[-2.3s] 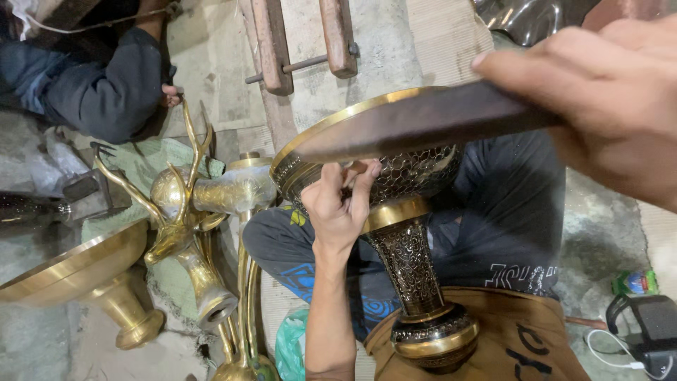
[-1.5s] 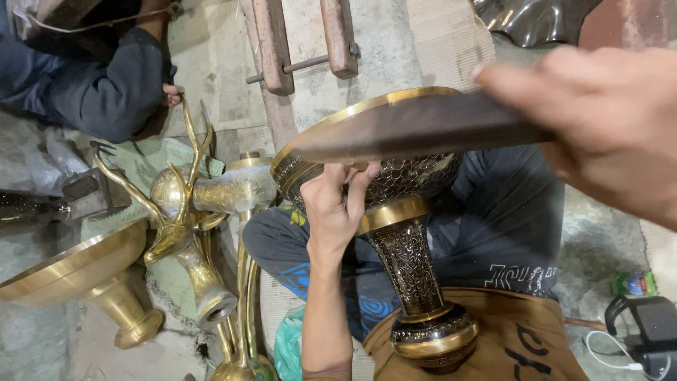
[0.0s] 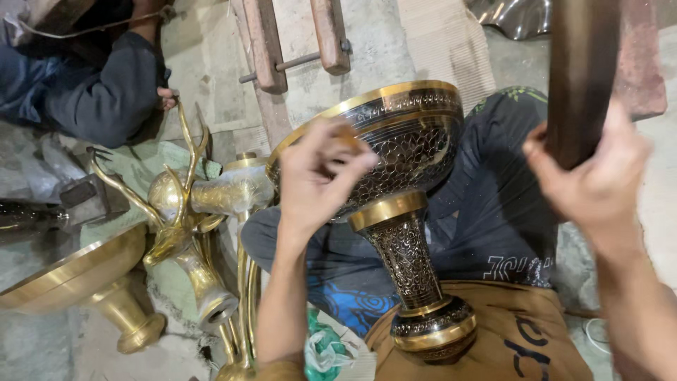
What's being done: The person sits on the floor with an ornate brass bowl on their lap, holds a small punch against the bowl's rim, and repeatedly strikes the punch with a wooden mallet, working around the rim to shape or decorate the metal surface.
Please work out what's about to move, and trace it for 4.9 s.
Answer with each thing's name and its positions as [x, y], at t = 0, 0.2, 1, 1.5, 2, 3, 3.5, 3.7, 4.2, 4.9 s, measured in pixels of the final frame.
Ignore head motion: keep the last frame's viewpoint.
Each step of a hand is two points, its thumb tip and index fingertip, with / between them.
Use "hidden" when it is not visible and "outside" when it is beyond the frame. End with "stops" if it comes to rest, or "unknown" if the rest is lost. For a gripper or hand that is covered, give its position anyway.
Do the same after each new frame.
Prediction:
dark wooden mallet: [582, 69] [530, 145] [493, 187] [468, 185] [484, 190] [510, 182] [484, 191] [521, 175] [481, 200] [508, 184]
small orange-wrapped metal punch: [347, 142] [407, 155] [426, 172] [416, 167] [414, 168] [423, 163] [419, 166] [421, 167] [423, 181] [417, 174]
left hand: [371, 155]/[360, 131] [398, 176]/[408, 142] [408, 186]/[436, 160] [402, 183]/[418, 154] [403, 183]/[424, 157] [407, 179]/[428, 152] [409, 181]/[424, 153] [413, 184]/[422, 157] [408, 189]/[424, 170] [406, 190]/[413, 165]
right hand: [528, 145]/[561, 109] [495, 194]/[520, 174] [489, 232]/[500, 224] [495, 238]/[507, 218] [511, 240]/[522, 220] [506, 237]/[519, 226] [504, 249]/[519, 236] [499, 249]/[513, 232] [495, 239]/[513, 230] [513, 232]/[528, 217]

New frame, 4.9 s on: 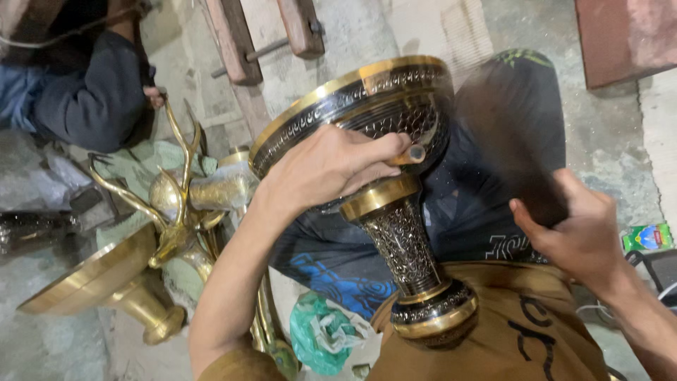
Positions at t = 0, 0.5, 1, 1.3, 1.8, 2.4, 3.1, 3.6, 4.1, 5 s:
dark wooden mallet: [511, 157] [477, 160] [524, 132] [477, 152] [490, 142] [480, 161] [477, 147] [468, 153] [489, 135] [479, 144]
small orange-wrapped metal punch: [407, 157] [404, 155] [410, 148] [401, 152] [408, 146] [416, 159] [405, 152] [407, 148] [410, 144] [403, 140]
left hand: [397, 174]/[402, 148] [396, 172]/[402, 147] [397, 168]/[404, 143] [398, 167]/[409, 140] [402, 169]/[407, 140] [406, 173]/[423, 153] [398, 171]/[398, 144] [400, 168]/[401, 146] [402, 166]/[401, 146] [405, 157]/[400, 136]
right hand: [518, 207]/[534, 190] [531, 204]/[548, 178] [525, 197]/[545, 171] [524, 202]/[540, 176] [527, 204]/[539, 178] [516, 202]/[531, 186] [515, 201]/[525, 174] [533, 195]/[542, 165] [525, 195]/[537, 168] [537, 200]/[545, 165]

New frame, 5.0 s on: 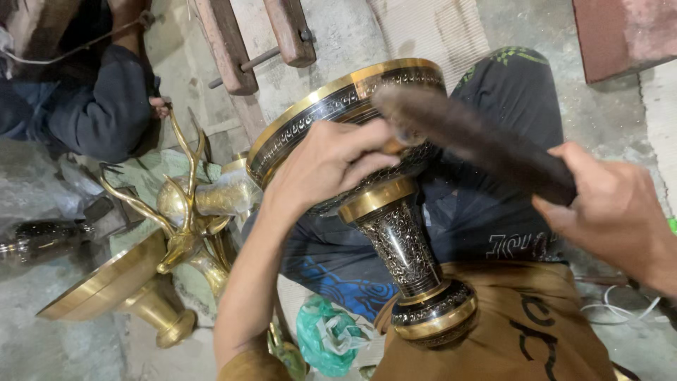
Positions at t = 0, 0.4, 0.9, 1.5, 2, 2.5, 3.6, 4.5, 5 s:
dark wooden mallet: [478, 143] [477, 126] [473, 130] [460, 125] [455, 125] [467, 98] [487, 90] [467, 89] [411, 84]
small orange-wrapped metal punch: [398, 143] [389, 137] [387, 136] [377, 144] [378, 140] [384, 130] [367, 122] [353, 130] [356, 130]
left hand: [401, 159]/[395, 139] [397, 158]/[384, 136] [394, 157]/[390, 129] [390, 155]/[378, 141] [389, 152]/[382, 136] [390, 150]/[384, 128] [389, 138]/[372, 109] [378, 137]/[363, 121] [379, 137]/[363, 121]
right hand: [538, 198]/[546, 162] [536, 178]/[546, 145] [541, 190]/[547, 150] [551, 163]/[555, 123] [538, 159]/[545, 111] [541, 155]/[541, 110] [558, 150]/[566, 107] [559, 133]/[538, 76] [537, 132]/[507, 60]

